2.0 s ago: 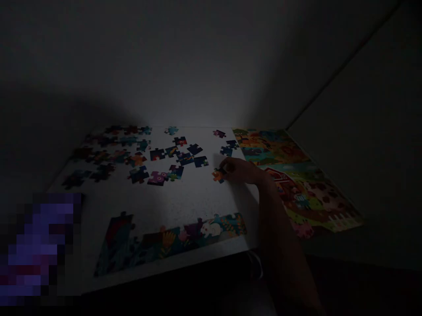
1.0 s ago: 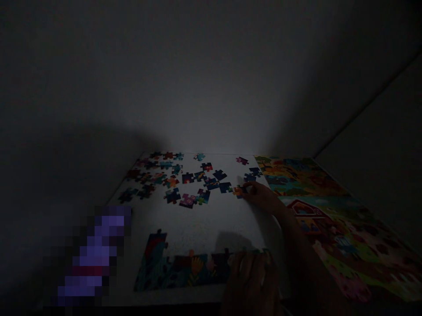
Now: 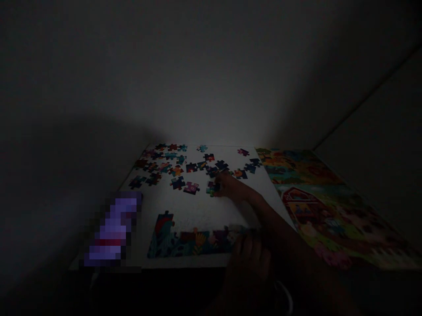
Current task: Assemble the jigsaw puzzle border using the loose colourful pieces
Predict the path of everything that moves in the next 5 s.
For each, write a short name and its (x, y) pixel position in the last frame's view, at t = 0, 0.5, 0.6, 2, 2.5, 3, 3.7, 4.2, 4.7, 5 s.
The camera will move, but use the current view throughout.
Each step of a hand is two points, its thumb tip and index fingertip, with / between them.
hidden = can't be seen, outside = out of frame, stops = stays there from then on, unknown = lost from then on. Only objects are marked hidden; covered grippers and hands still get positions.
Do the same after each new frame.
green and purple puzzle piece: (214, 188) (256, 218) (257, 218) (253, 216) stops
pink patterned puzzle piece: (191, 188) (191, 188) (191, 188) (191, 188) (191, 188) (191, 188) (216, 183) (240, 184) (225, 186) (226, 187)
left hand: (269, 257)/(266, 246) (268, 258)/(267, 241) (267, 258)/(267, 242) (270, 249)/(267, 232) (272, 249)/(264, 231) (272, 250)/(262, 231) (265, 249)/(260, 232) (267, 249)/(262, 229) stops
right hand: (215, 192)/(215, 183) (257, 212)/(253, 212) (257, 212)/(251, 211) (259, 163)/(254, 164) (239, 172)/(240, 169) (232, 172)/(231, 168) (218, 187)/(217, 184) (241, 180)/(243, 186) (227, 182)/(227, 178) (251, 171)/(248, 169)

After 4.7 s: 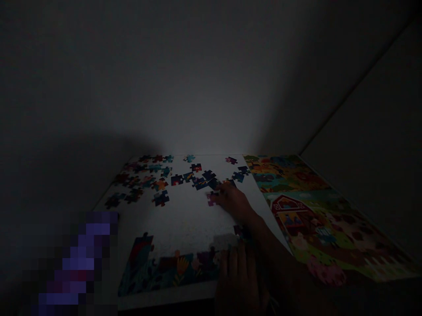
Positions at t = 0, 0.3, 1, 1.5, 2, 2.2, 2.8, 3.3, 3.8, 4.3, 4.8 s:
pink and dark purple puzzle piece: (231, 161) (231, 161) (231, 161) (231, 161) (231, 161) (231, 161) (231, 161) (231, 161) (231, 161) (231, 161) (243, 189)
left hand: (258, 270)/(250, 249) (259, 269)/(251, 249) (260, 270)/(251, 248) (260, 267)/(250, 248) (261, 268)/(252, 249) (261, 267)/(251, 248) (252, 269)/(256, 249) (250, 266)/(248, 251) (253, 264)/(250, 248) (254, 263)/(251, 247) (257, 270)/(251, 247)
right hand: (214, 195)/(214, 191) (239, 181)/(236, 179) (237, 185)/(232, 182) (236, 185)/(231, 183) (236, 185)/(231, 183) (236, 185)/(232, 183) (192, 189)/(201, 180) (197, 193)/(193, 184) (235, 175)/(232, 171) (227, 160)/(231, 159) (238, 189)/(236, 180)

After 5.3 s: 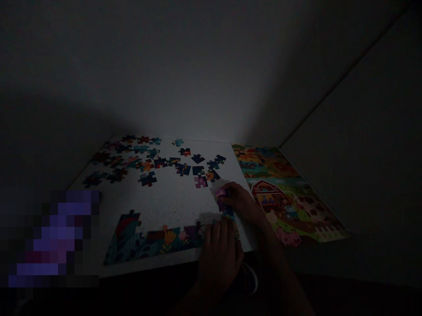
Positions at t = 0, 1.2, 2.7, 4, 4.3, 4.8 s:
pink patterned puzzle piece: (200, 181) (200, 181) (200, 184) (220, 188) stops
right hand: (220, 198)/(223, 190) (225, 156)/(221, 153) (201, 193)/(201, 181) (221, 185)/(219, 180) (225, 180)/(220, 177) (207, 180)/(206, 171)

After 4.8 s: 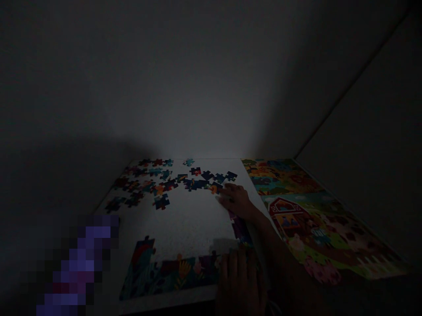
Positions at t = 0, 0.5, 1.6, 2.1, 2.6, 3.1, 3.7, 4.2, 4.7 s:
orange and navy puzzle piece: (216, 188) (216, 188) (224, 193) (227, 187) (229, 192) (228, 193) (189, 200) stops
navy blue puzzle piece: (231, 176) (230, 176) (232, 176) (232, 176) (232, 176) (232, 176) (231, 175) (235, 180) (229, 193)
right hand: (220, 200)/(218, 190) (227, 180)/(222, 177) (229, 188)/(225, 187) (228, 191)/(230, 185) (230, 193)/(228, 190) (230, 194)/(228, 190) (230, 180)/(227, 175) (231, 182)/(236, 177) (231, 192)/(231, 189)

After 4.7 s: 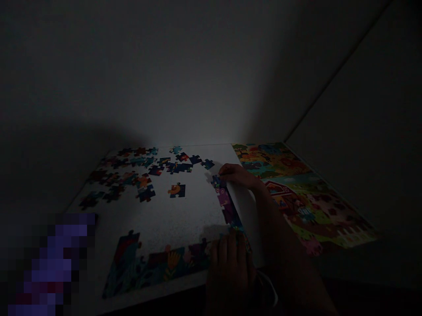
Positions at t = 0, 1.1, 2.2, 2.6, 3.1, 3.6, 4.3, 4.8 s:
navy blue puzzle piece: (218, 180) (193, 182) stops
teal and blue puzzle piece: (208, 164) (207, 164) (219, 181) (218, 181) (218, 181) (218, 181) (220, 180) (215, 174)
right hand: (220, 179)/(221, 176) (209, 169)/(209, 161) (221, 180)/(221, 175) (219, 179)/(221, 176) (221, 181)/(219, 178) (221, 182)/(220, 179) (221, 175)/(220, 173) (220, 171)/(220, 168)

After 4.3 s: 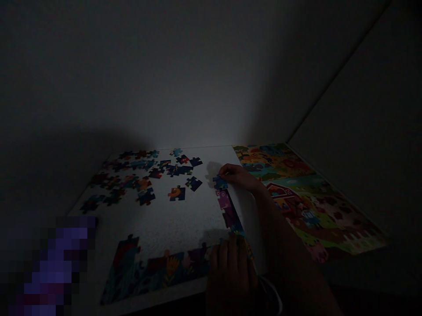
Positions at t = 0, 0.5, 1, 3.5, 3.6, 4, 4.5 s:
teal and blue puzzle piece: (220, 183) (216, 177) (208, 177) stops
dark blue and green puzzle piece: (186, 169) (186, 169) (186, 169) (195, 163) stops
right hand: (221, 177)/(221, 175) (221, 173)/(221, 171) (223, 174)/(217, 170) (193, 166)/(197, 169) (194, 165)/(198, 168) (200, 165)/(201, 162) (200, 165)/(197, 160)

